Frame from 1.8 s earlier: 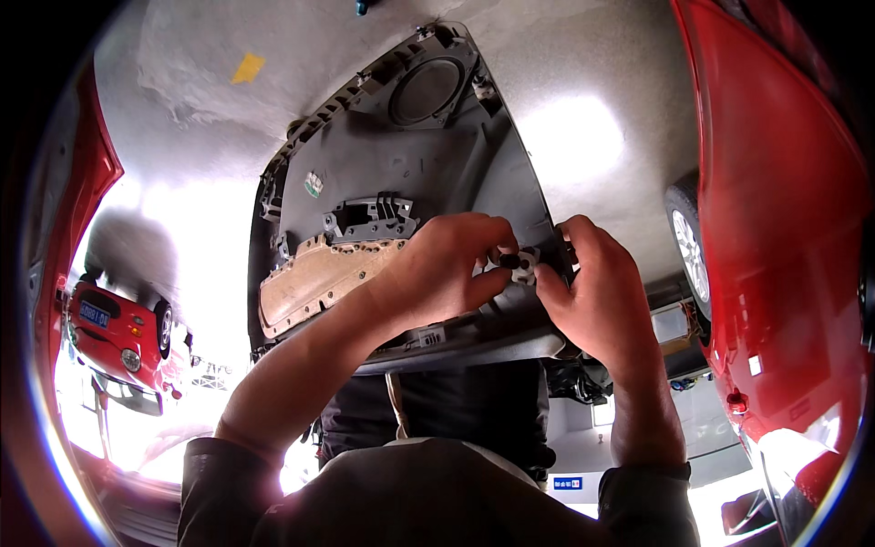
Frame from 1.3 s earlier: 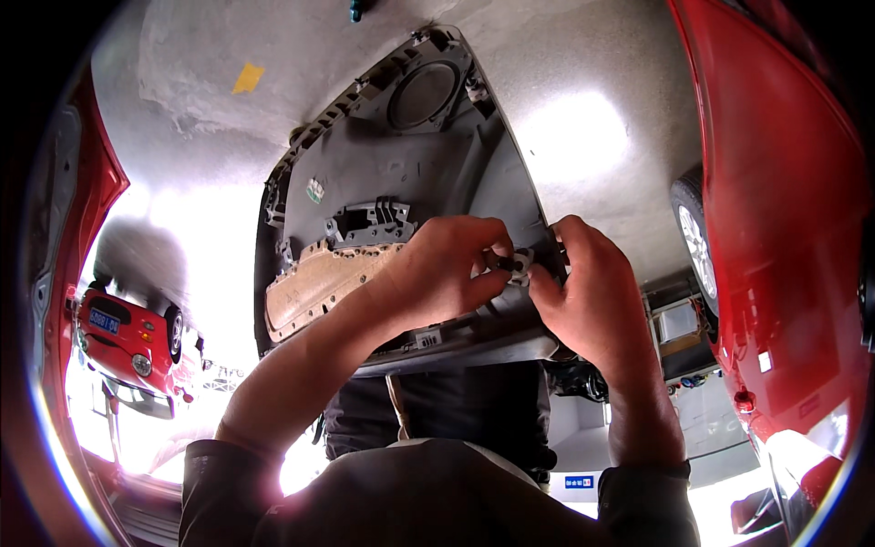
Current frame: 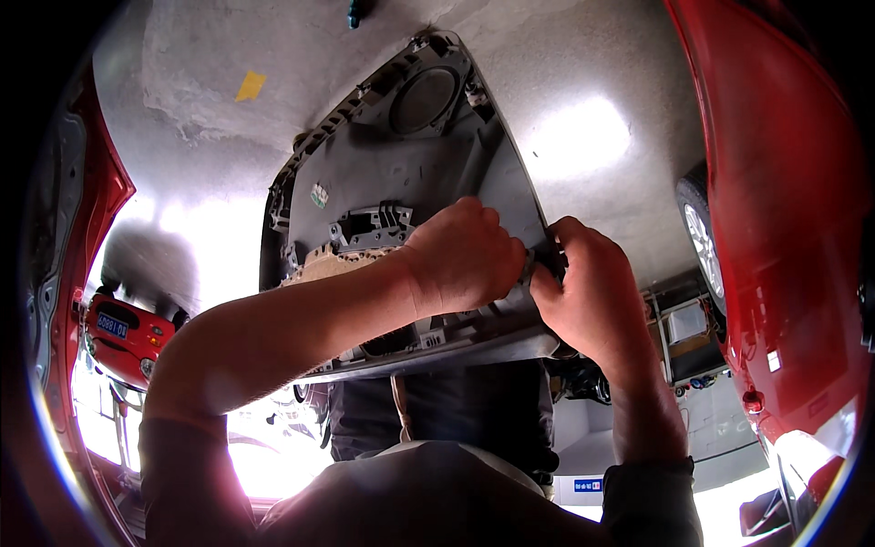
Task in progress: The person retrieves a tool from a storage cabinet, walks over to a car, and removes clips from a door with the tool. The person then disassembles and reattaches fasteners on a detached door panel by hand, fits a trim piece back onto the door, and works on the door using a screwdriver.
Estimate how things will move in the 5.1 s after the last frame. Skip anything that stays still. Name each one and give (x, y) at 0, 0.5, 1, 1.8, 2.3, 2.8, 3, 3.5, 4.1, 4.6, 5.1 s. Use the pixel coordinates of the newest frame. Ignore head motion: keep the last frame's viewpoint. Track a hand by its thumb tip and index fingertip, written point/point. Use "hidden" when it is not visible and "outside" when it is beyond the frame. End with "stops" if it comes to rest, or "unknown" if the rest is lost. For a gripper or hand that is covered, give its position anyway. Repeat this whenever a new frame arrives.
gray car door trim panel: (407, 212) (409, 212) (407, 214) (380, 222) (363, 225) (329, 239) (357, 220) (382, 208) (395, 212) stops
left hand: (492, 272)/(481, 263) (501, 282)/(489, 272) (500, 277)/(488, 263) (489, 286)/(493, 259) (468, 301)/(476, 279) (386, 273)/(417, 284) (381, 346)/(386, 343) (366, 369)/(372, 374) (362, 367)/(372, 378) (361, 363)/(370, 376) (356, 353)/(371, 369)
right hand: (548, 267)/(561, 257) (553, 265)/(562, 262) (554, 264)/(563, 258) (545, 256)/(527, 226) (464, 205)/(462, 183) (421, 241)/(396, 200) (535, 157)/(562, 162) (529, 188)/(516, 181) (519, 212)/(518, 203) (510, 225)/(518, 213) (507, 203)/(500, 191)

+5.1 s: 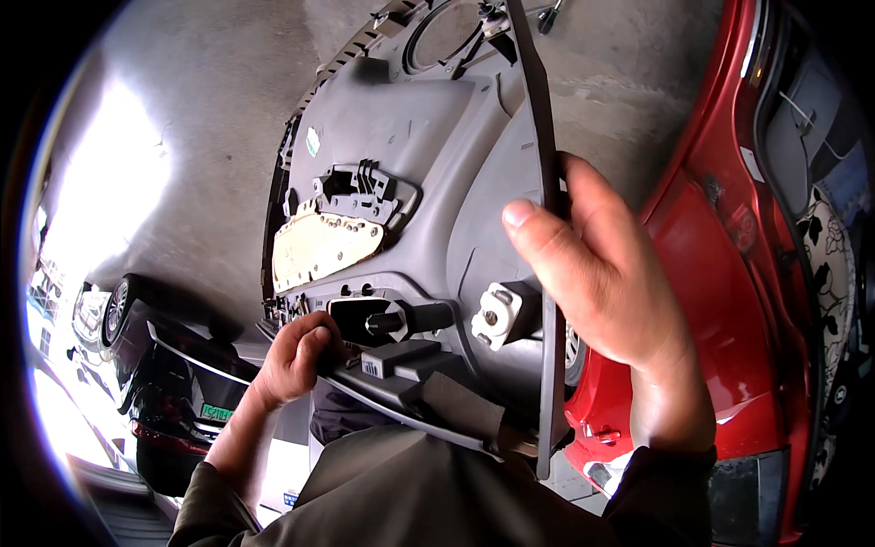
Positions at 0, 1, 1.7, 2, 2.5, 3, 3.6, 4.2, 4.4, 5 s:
gray car door trim panel: (390, 182) (381, 197) (368, 208) (367, 209) (365, 202) (383, 190) (393, 186) (399, 185) (401, 184) (404, 179)
small black plastic clip: hidden hidden hidden hidden hidden (387, 251) (446, 249) (463, 266) (466, 270) (469, 273)
left hand: (323, 332)/(337, 349) (309, 310)/(328, 321) (329, 324)/(333, 320) (326, 324)/(328, 319) (325, 316)/(331, 311) (373, 272)/(400, 247) (439, 262)/(450, 242) (447, 275)/(457, 251) (447, 280)/(459, 256) (451, 286)/(469, 256)
right hand: (514, 208)/(510, 188) (533, 218)/(517, 165) (527, 208)/(517, 174) (529, 193)/(517, 166) (518, 195)/(506, 182) (531, 199)/(507, 197) (525, 190)/(511, 206) (516, 185)/(507, 205) (517, 182)/(506, 197) (517, 180)/(516, 197)

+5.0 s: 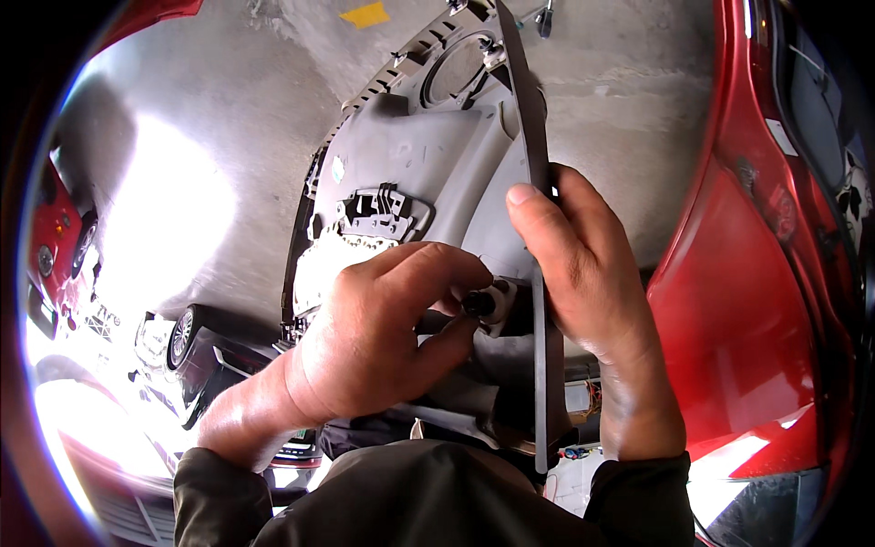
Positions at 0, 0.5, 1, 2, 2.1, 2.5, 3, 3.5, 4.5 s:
gray car door trim panel: (405, 205) (411, 196) (414, 190) (416, 182) (416, 180) (416, 177) (419, 177) (424, 173) (400, 166)
small black plastic clip: (477, 304) (483, 299) (490, 299) (490, 293) (491, 292) (496, 294) (496, 288) stops
left hand: (458, 320)/(474, 284) (436, 306)/(439, 286) (450, 310)/(439, 296) (458, 306)/(448, 290) (456, 309)/(449, 287) (454, 308)/(445, 292) (471, 322)/(453, 323) (484, 317)/(445, 324) (462, 307)/(475, 276)
right hand: (520, 187)/(527, 210) (519, 186)/(521, 207) (522, 179)/(544, 211) (531, 166)/(548, 203) (530, 165)/(548, 203) (531, 162)/(551, 201) (535, 159)/(555, 201) (538, 156)/(554, 198) (545, 150)/(551, 183)

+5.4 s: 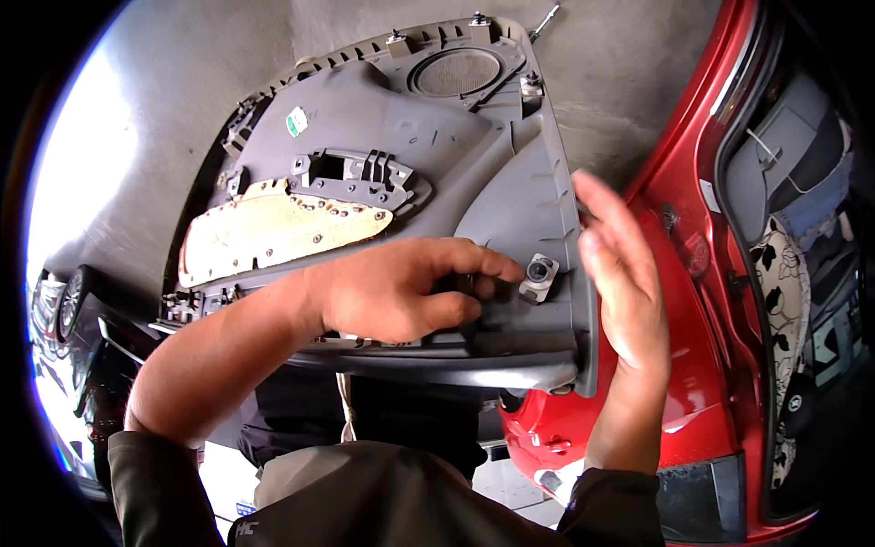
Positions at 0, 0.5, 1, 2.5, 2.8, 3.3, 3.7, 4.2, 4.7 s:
gray car door trim panel: (386, 178) (361, 183) (364, 182) (370, 177) (370, 174) (395, 150) (419, 136) (484, 148) (506, 164)
small black plastic clip: (539, 269) (535, 269) (535, 272) (517, 253) (562, 201) (608, 214) (647, 186) (673, 158) (676, 158)
left hand: (467, 312)/(510, 279) (482, 303)/(515, 279) (487, 294)/(514, 282) (482, 289)/(511, 242) (484, 287)/(514, 238) (490, 294)/(538, 231) (503, 279)/(552, 213) (515, 236)/(554, 194) (514, 214)/(561, 184)
right hand: (581, 233)/(568, 195) (543, 286)/(537, 262) (545, 284)/(544, 262) (526, 265)/(520, 248) (562, 214)/(560, 197) (607, 228)/(604, 200) (657, 200)/(645, 164) (686, 159)/(661, 131) (696, 154)/(671, 129)

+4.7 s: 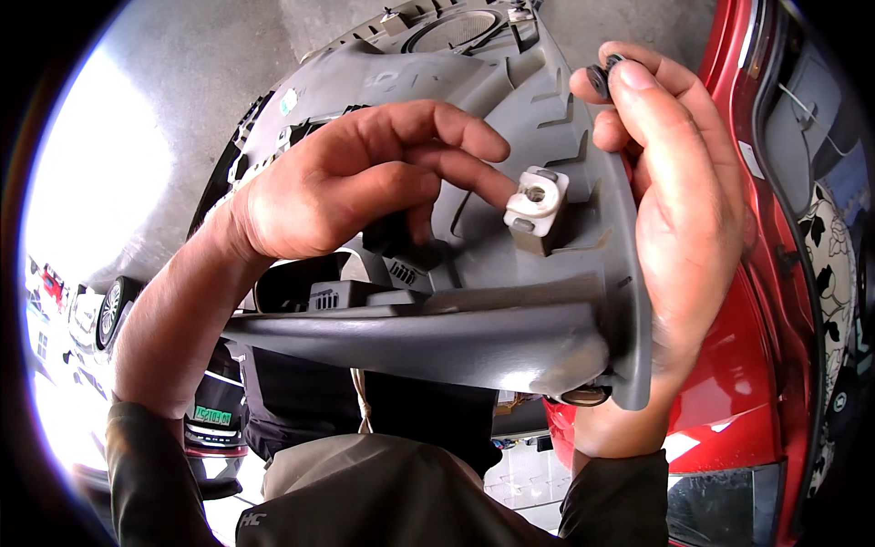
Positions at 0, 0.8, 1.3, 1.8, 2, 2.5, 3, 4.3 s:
gray car door trim panel: (386, 130) (345, 153) (348, 153) (351, 153) (352, 151) (354, 152) (354, 151) (389, 137)
small black plastic clip: (607, 77) (532, 205) (531, 201) (528, 196) (528, 196) (525, 196) (521, 195) (527, 215)
left hand: (425, 186)/(494, 148) (446, 220)/(517, 184) (449, 214)/(510, 202) (443, 224)/(507, 203) (442, 224)/(504, 203) (442, 220)/(498, 200) (444, 220)/(500, 202) (482, 228)/(498, 208)
right hand: (640, 67)/(610, 50) (553, 220)/(532, 189) (553, 213)/(531, 183) (550, 209)/(529, 179) (551, 208)/(529, 179) (548, 204)/(527, 179) (544, 202)/(522, 176) (599, 211)/(577, 161)

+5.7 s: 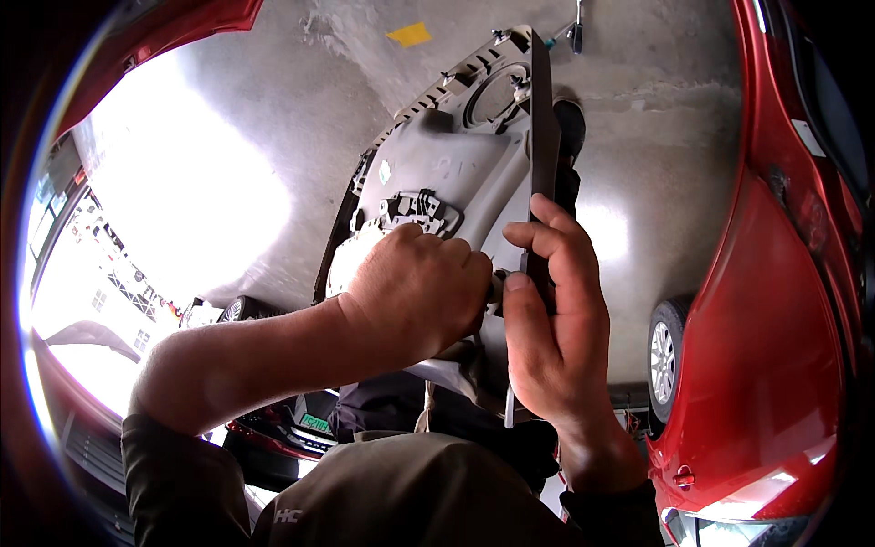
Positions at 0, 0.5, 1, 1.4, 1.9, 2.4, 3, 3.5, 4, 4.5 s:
gray car door trim panel: (440, 213) (438, 213) (429, 210) (419, 209) (400, 224) (362, 243) (309, 283) (234, 405) (131, 451) (46, 299)
left hand: (468, 296)/(455, 288) (466, 309)/(449, 295) (464, 316)/(462, 284) (474, 313)/(468, 282) (323, 313)/(336, 313) (351, 345)/(357, 321) (328, 364)/(322, 336) (218, 523)/(206, 474) unknown
right hand: (522, 283)/(518, 236) (523, 285)/(507, 245) (532, 278)/(522, 241) (537, 277)/(530, 238) (554, 326)/(576, 235) (610, 299)/(602, 215) (680, 245)/(632, 187) (402, 395)/(420, 292) (307, 354)/(288, 276) (170, 226)/(211, 204)

